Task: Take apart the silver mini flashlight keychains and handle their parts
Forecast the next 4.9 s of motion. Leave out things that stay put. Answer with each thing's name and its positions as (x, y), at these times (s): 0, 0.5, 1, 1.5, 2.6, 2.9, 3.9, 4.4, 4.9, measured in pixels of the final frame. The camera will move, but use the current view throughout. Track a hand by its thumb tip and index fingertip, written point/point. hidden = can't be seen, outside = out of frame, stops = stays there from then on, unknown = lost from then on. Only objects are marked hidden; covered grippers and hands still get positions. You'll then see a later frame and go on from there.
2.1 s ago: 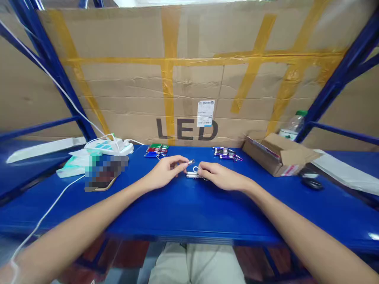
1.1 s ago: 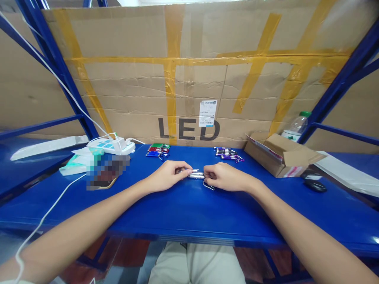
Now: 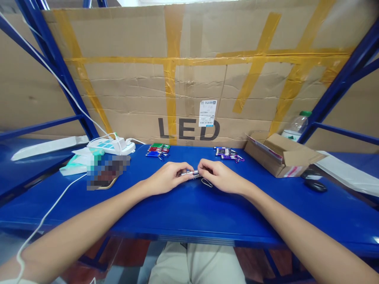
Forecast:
silver mini flashlight: (192, 175) (194, 177) (193, 176) (194, 174) (189, 180) (190, 182) (185, 186) stops
left hand: (195, 175)/(195, 174) (194, 167)/(191, 178) (197, 177)/(195, 179) (195, 173)/(193, 175) (195, 183)/(195, 182) (196, 187)/(196, 184) (191, 188)/(190, 186) (191, 175)/(192, 173) (192, 174)/(193, 170)
right hand: (198, 171)/(202, 176) (200, 167)/(201, 171) (203, 176)/(209, 181) (204, 175)/(207, 180) (204, 170)/(210, 176) (204, 173)/(210, 178) (206, 174)/(206, 175) (205, 174)/(205, 177) (202, 173)/(202, 175)

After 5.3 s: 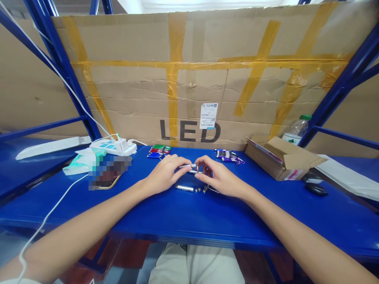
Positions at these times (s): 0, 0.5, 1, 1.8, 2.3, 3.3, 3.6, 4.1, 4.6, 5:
silver carabiner clip with end cap: (198, 168) (198, 167) (197, 165) (198, 168) (198, 169) (197, 167) (198, 165) (197, 164) (199, 167) (201, 179)
right hand: (196, 174)/(195, 169) (194, 173)/(194, 172) (199, 165)/(194, 169) (199, 170)/(190, 166) (198, 177)/(195, 171) (198, 170)/(194, 169) (199, 169)/(194, 168) (198, 168)/(193, 169) (201, 168)/(196, 169) (202, 180)/(201, 181)

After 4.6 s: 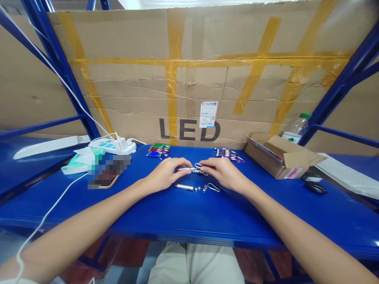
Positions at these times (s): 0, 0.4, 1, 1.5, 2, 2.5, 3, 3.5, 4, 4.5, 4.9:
silver carabiner clip with end cap: (199, 166) (200, 178) stops
left hand: (191, 171)/(193, 169) (189, 167)/(191, 166) (190, 170)/(192, 169) (193, 172)/(193, 170) (193, 170)/(196, 170) (192, 172)/(193, 178) (190, 169)/(193, 168) (192, 172)/(194, 172) (191, 172)/(193, 172) (192, 175)/(192, 175) (191, 178)/(191, 178)
right hand: (201, 167)/(196, 168) (201, 179)/(201, 180) (198, 171)/(198, 173) (197, 170)/(200, 174) (196, 171)/(199, 174) (197, 172)/(196, 176) (195, 170)/(196, 171) (196, 171)/(199, 174) (200, 172)/(203, 176) (204, 179)/(207, 183) (201, 174)/(206, 179)

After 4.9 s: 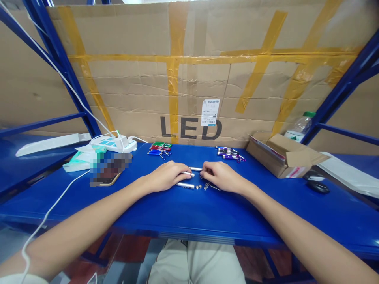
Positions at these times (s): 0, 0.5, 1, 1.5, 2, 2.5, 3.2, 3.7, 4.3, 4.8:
silver mini flashlight: (187, 174) (186, 173) (185, 175) (184, 177) (184, 180) (185, 185) (184, 179) (182, 173) hidden hidden
left hand: (192, 176)/(191, 176) (190, 176)/(190, 175) (189, 175)/(189, 175) (190, 178)/(188, 177) (193, 187)/(190, 180) (195, 193)/(193, 187) (189, 181)/(186, 181) (185, 173)/(183, 173) (190, 179)/(193, 175) (190, 174)/(195, 170)
right hand: (202, 172)/(206, 178) (202, 171)/(204, 175) (202, 170)/(201, 173) (202, 170)/(202, 172) (203, 170)/(203, 173) (202, 171)/(201, 174) (202, 177)/(201, 179) (201, 177)/(201, 179) (200, 177)/(202, 179) (207, 169)/(204, 169)

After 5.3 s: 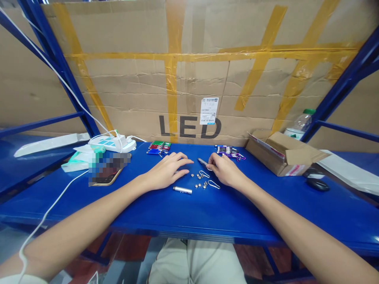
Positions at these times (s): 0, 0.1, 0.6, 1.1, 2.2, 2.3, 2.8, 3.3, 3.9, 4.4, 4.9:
silver mini flashlight: (203, 163) (205, 163) (194, 166) (189, 160) stops
left hand: (189, 171)/(195, 164) (189, 170)/(196, 160) (193, 167)/(193, 167) (190, 162)/(194, 161) stops
right hand: (209, 164)/(210, 166) (209, 160)/(211, 163) (199, 164)/(203, 167) (200, 163)/(195, 165) (200, 165)/(192, 160) (200, 164)/(192, 160) (199, 166)/(195, 165) stops

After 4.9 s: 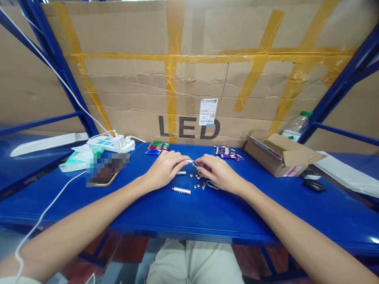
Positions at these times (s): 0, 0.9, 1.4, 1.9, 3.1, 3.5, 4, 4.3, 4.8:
right hand: (197, 168)/(195, 167) (199, 166)/(196, 169) (195, 170)/(192, 169) (198, 165)/(191, 164) (199, 163)/(192, 164) (197, 166)/(195, 168) (197, 169)/(200, 173) stops

